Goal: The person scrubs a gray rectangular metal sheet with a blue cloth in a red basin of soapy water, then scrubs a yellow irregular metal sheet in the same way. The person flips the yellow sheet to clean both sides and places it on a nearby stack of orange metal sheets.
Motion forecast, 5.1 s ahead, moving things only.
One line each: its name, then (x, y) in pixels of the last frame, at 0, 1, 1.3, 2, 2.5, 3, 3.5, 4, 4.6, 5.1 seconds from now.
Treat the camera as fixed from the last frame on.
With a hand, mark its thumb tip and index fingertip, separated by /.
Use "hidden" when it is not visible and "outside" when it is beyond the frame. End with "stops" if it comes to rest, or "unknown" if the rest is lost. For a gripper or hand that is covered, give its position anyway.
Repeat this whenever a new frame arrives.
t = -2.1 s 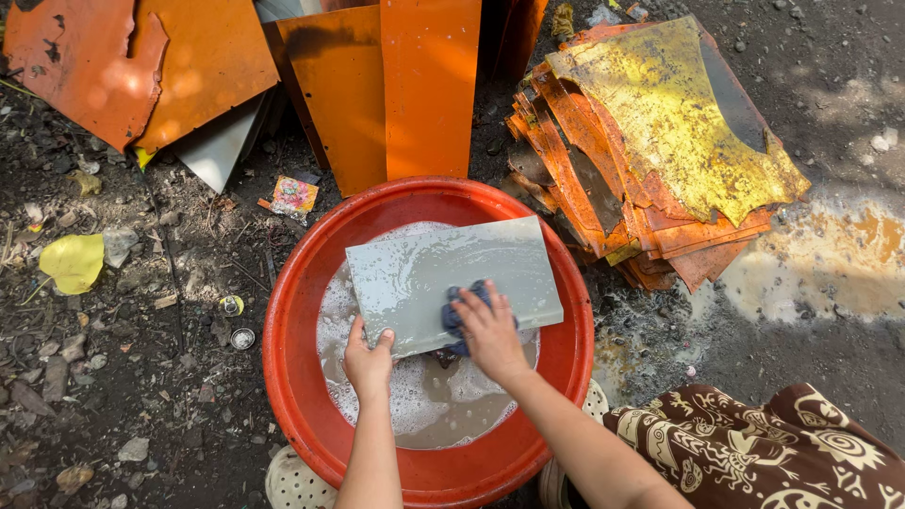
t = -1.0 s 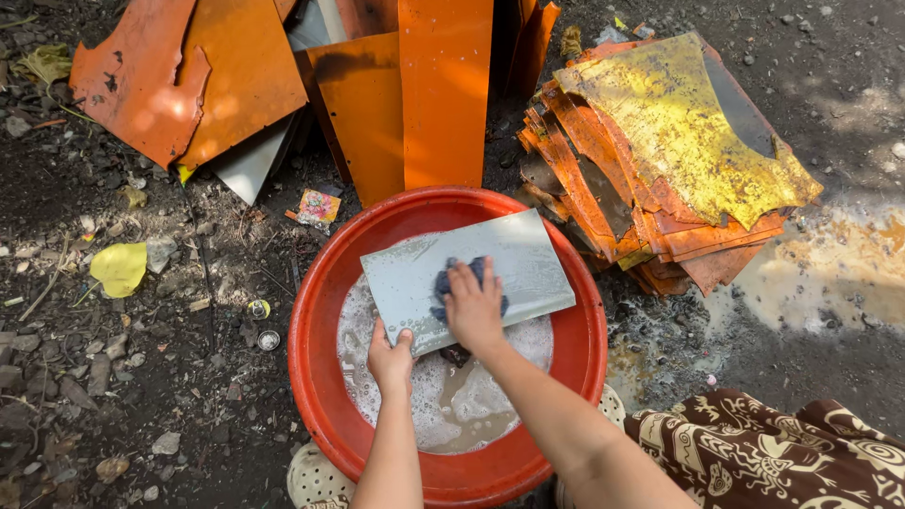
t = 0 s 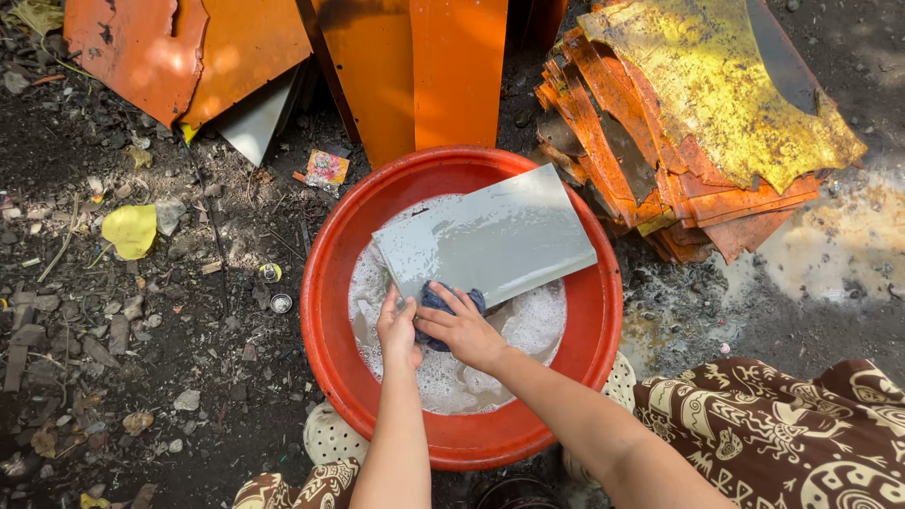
gray rectangular metal sheet: (485, 243) (537, 266) (544, 245) (540, 239) (531, 232) (530, 243) (492, 270) (501, 272) (498, 259) (492, 244)
blue cloth: (448, 311) (479, 265) (465, 258) (465, 193) (481, 196) (584, 251) (559, 274) (467, 278) (460, 264) (421, 240)
left hand: (406, 299)/(394, 283) (462, 289)/(433, 288) (468, 292)/(433, 244) (470, 282)/(430, 244) (468, 277)/(429, 242) (469, 288)/(431, 252) (449, 316)/(400, 294) (447, 296)/(405, 291) (441, 295)/(407, 291) (437, 291)/(401, 286)
right hand: (444, 337)/(417, 325) (484, 261)/(479, 242) (469, 273)/(460, 250) (467, 193)/(464, 172) (481, 203)/(488, 178) (584, 256)/(593, 235) (561, 283)/(562, 260) (475, 297)/(452, 275) (463, 293)/(440, 276) (422, 268)/(407, 247)

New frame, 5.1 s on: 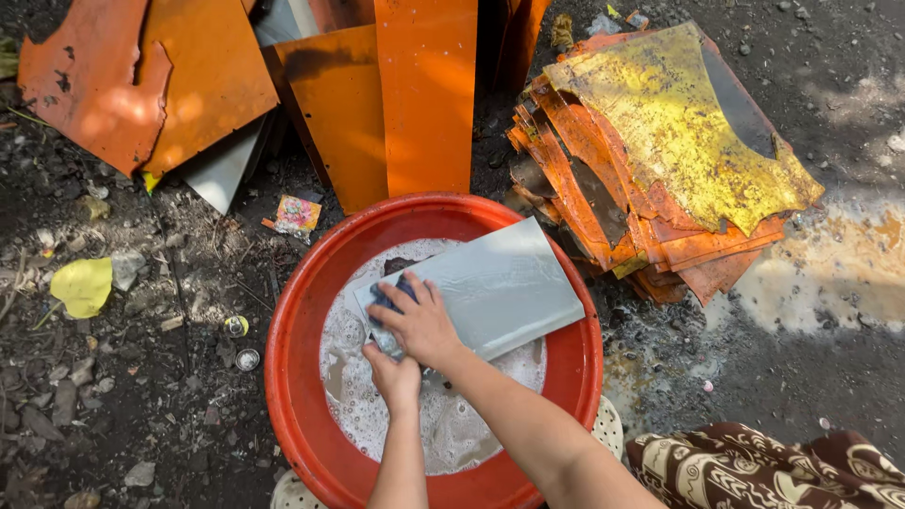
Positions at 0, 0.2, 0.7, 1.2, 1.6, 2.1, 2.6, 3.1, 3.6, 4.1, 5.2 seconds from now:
gray rectangular metal sheet: (470, 296) (462, 309) (464, 307) (433, 296) (405, 288) (438, 303) (425, 306) (433, 312) (435, 301) (442, 319) (422, 284)
blue cloth: (394, 300) (473, 267) (485, 336) (527, 349) (515, 378) (484, 434) (462, 267) (467, 274) (490, 302) (563, 317) (428, 295)
left hand: (414, 348)/(376, 345) (408, 350)/(373, 352) (409, 342)/(376, 346) (367, 330)/(357, 320) (332, 345)/(325, 331) (402, 363)/(347, 336) (431, 401)/(405, 326) (401, 376)/(395, 327) (403, 381)/(397, 337) (393, 394)/(406, 368) (398, 349)/(335, 333)
right hand: (396, 328)/(380, 308) (472, 278)/(460, 260) (493, 357)/(470, 338) (529, 349)/(530, 335) (518, 384)/(515, 358) (493, 431)/(471, 417) (471, 272)/(457, 254) (464, 271)/(468, 253) (501, 311)/(502, 291) (561, 301)/(560, 287) (423, 294)/(425, 276)

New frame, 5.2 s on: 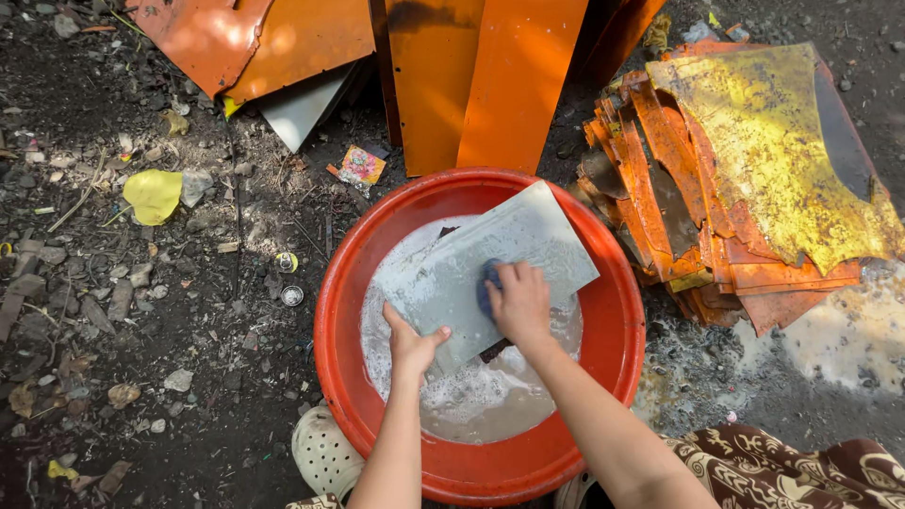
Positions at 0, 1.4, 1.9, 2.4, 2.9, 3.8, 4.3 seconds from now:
gray rectangular metal sheet: (485, 274) (507, 279) (510, 276) (506, 281) (508, 277) (522, 279) (515, 273)
blue cloth: (493, 287) (462, 299) (460, 300) (557, 217) (569, 227) (536, 371) (480, 374)
left hand: (449, 333)/(390, 303) (450, 329)/(409, 301) (451, 324)/(410, 297) (452, 316)/(410, 298) (454, 316)/(410, 296) (434, 334)/(418, 310) (436, 335)/(427, 315)
right hand: (488, 286)/(496, 268) (457, 310)/(451, 289) (474, 305)/(465, 281) (559, 219)/(561, 197) (573, 221)/(574, 201) (528, 396)/(540, 370) (479, 412)/(466, 365)

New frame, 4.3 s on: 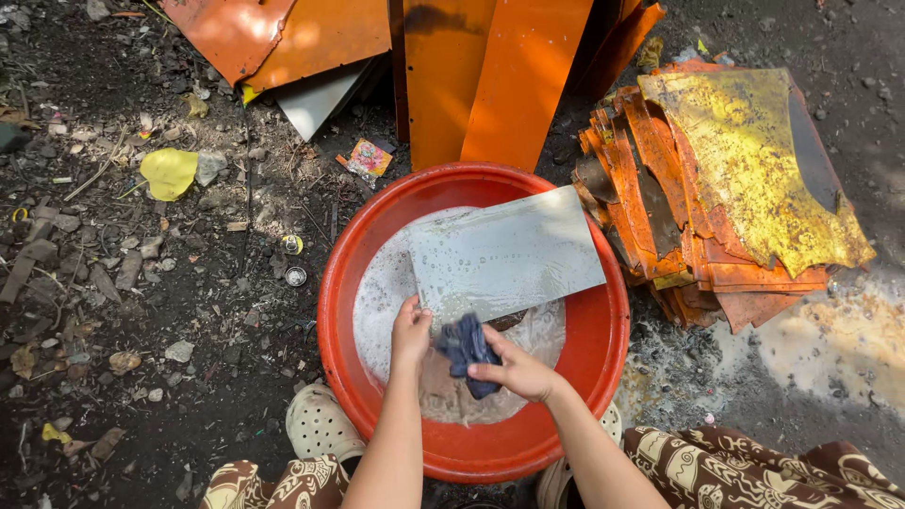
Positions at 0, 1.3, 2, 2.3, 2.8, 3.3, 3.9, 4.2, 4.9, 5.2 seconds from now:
gray rectangular metal sheet: (506, 257) (493, 255) (490, 249) (477, 256) (513, 246) (509, 114) (520, 115) stops
blue cloth: (471, 353) (489, 231) (453, 275) (552, 288) (540, 346) stops
yellow irregular metal sheet: (745, 170) (745, 170) (745, 170) (745, 170) (745, 170) (745, 170) (745, 170) (745, 170) (725, 169) (734, 170)
left hand: (430, 313)/(422, 294) (446, 301)/(410, 290) (442, 310)/(411, 294) (437, 308)/(414, 297) (504, 311)/(492, 279) (479, 289)/(475, 278) (481, 296)/(472, 283) (478, 291)/(472, 284) (483, 272)/(477, 260) (552, 269)/(548, 256)
right hand: (469, 375)/(458, 333) (472, 248)/(485, 217) (457, 300)/(449, 267) (559, 313)/(558, 280) (557, 281)/(564, 265) (603, 114)/(571, 122) (703, 262)/(704, 256) (763, 273)/(768, 271) (768, 262)/(771, 266) (763, 267)/(772, 264)

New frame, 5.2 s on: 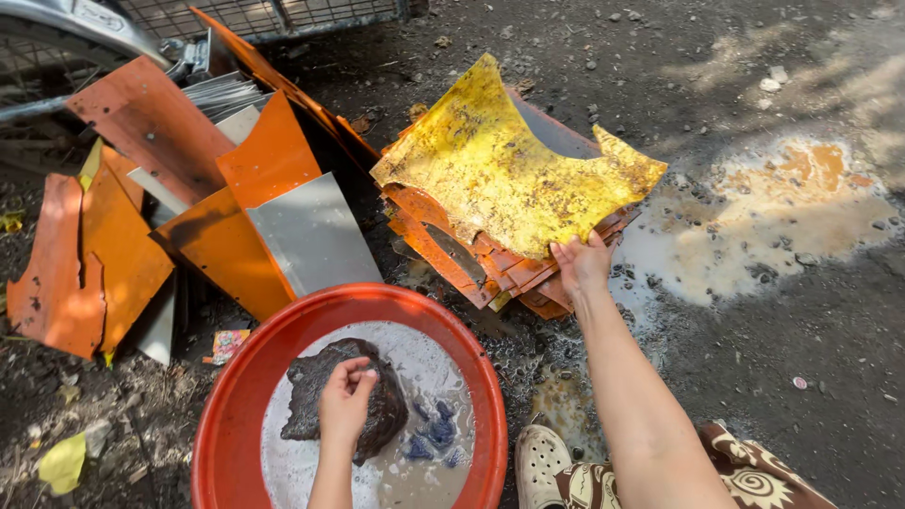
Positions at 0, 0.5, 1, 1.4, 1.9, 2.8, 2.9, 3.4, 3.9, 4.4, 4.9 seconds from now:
blue cloth: (430, 433) (430, 433) (430, 433) (418, 498) (305, 433) (328, 410) (354, 385) (366, 360) (366, 348) (369, 375) (364, 403)
yellow irregular metal sheet: (502, 173) (376, 329) (362, 388) (357, 388) (339, 388) stops
left hand: (372, 375)/(367, 363) (222, 504)/(259, 475) (307, 494)/(271, 478) (308, 488)/(251, 485) (349, 467)/(308, 428) (352, 466)/(301, 419) (352, 463)/(305, 420) (353, 461)/(306, 415) (356, 454)/(307, 408) stops
right hand: (575, 237)/(587, 225) (468, 295)/(462, 289) (448, 406)/(452, 392) (433, 505)/(419, 493) (349, 458)/(324, 446) (349, 415)/(318, 407) (377, 384)/(347, 373) (379, 381)/(362, 362) (391, 371)/(366, 349) (395, 390)/(365, 373) (395, 423)/(360, 401)

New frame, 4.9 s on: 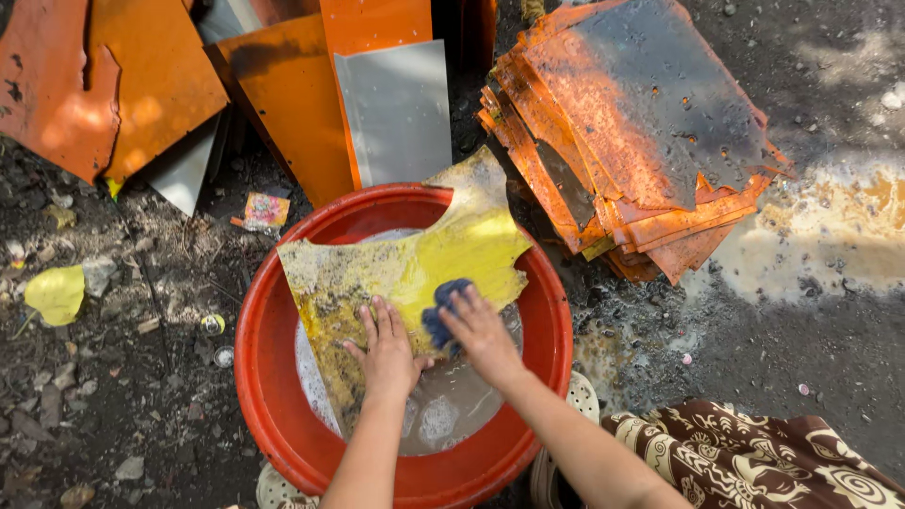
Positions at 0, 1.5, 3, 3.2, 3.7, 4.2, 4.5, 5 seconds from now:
blue cloth: (448, 312) (416, 297) (456, 394) (424, 302) (407, 294) (396, 264) (396, 243) (405, 270)
yellow irregular metal sheet: (403, 284) (402, 276) (400, 280) (400, 274) (402, 270) (396, 285) (400, 266) (413, 259)
left hand: (431, 364)/(389, 303) (431, 365)/(388, 302) (440, 358)/(405, 294) (436, 359)/(378, 309) (435, 363)/(374, 308) (417, 365)/(360, 315) (371, 377)/(299, 347) (375, 374)/(334, 353)
right hand: (468, 340)/(443, 310) (433, 333)/(412, 307) (475, 386)/(459, 376) (451, 325)/(437, 301) (418, 300)/(405, 272) (408, 280)/(395, 254) (403, 258)/(398, 234) (424, 276)/(400, 262)

